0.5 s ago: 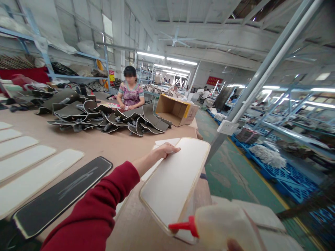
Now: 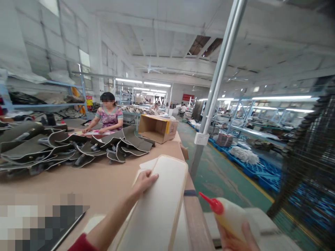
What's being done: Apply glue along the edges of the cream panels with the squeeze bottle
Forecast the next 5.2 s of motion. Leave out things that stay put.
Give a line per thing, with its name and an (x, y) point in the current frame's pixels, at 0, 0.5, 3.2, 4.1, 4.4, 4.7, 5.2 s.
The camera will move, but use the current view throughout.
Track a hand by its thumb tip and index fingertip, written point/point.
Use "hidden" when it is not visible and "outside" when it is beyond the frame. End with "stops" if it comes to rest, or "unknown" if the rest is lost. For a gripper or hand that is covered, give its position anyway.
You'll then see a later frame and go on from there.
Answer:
cream rounded panel: (158, 206) (166, 210) (163, 217) (161, 226) (157, 227) (156, 225) (164, 228)
glue squeeze bottle with red nozzle: (231, 218) (226, 219) hidden (211, 194) (211, 207) (241, 205) (221, 219)
left hand: (162, 175)/(159, 178) (158, 194)/(154, 185) (161, 192)/(156, 191) (166, 183)/(162, 181) (165, 185)/(161, 182) (161, 192)/(157, 191) (163, 208)/(163, 201)
right hand: (243, 218)/(231, 215) (231, 221)/(223, 218) unknown

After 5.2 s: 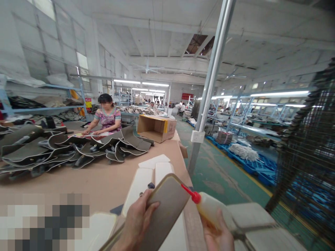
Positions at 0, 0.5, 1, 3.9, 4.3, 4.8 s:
cream rounded panel: (157, 220) (154, 220) (152, 217) (129, 228) (143, 220) (145, 218)
glue squeeze bottle with red nozzle: (212, 211) (206, 207) (238, 216) (235, 193) (239, 198) (238, 197)
left hand: (156, 202)/(157, 196) (155, 204)/(157, 198) (152, 189)/(149, 188) (144, 189)/(148, 186) (147, 189)/(152, 186) (148, 189)/(152, 187)
right hand: (220, 207)/(214, 205) (213, 203)/(206, 199) (243, 212)/(235, 203) (239, 201)/(239, 175) (240, 200)/(247, 182) (239, 199)/(248, 183)

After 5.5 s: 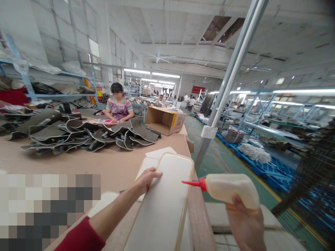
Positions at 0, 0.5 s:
glue squeeze bottle with red nozzle: (229, 190) (214, 190)
left hand: (165, 175)/(160, 173) (166, 182)/(161, 179)
right hand: (233, 191)/(241, 178) (218, 195)/(225, 184)

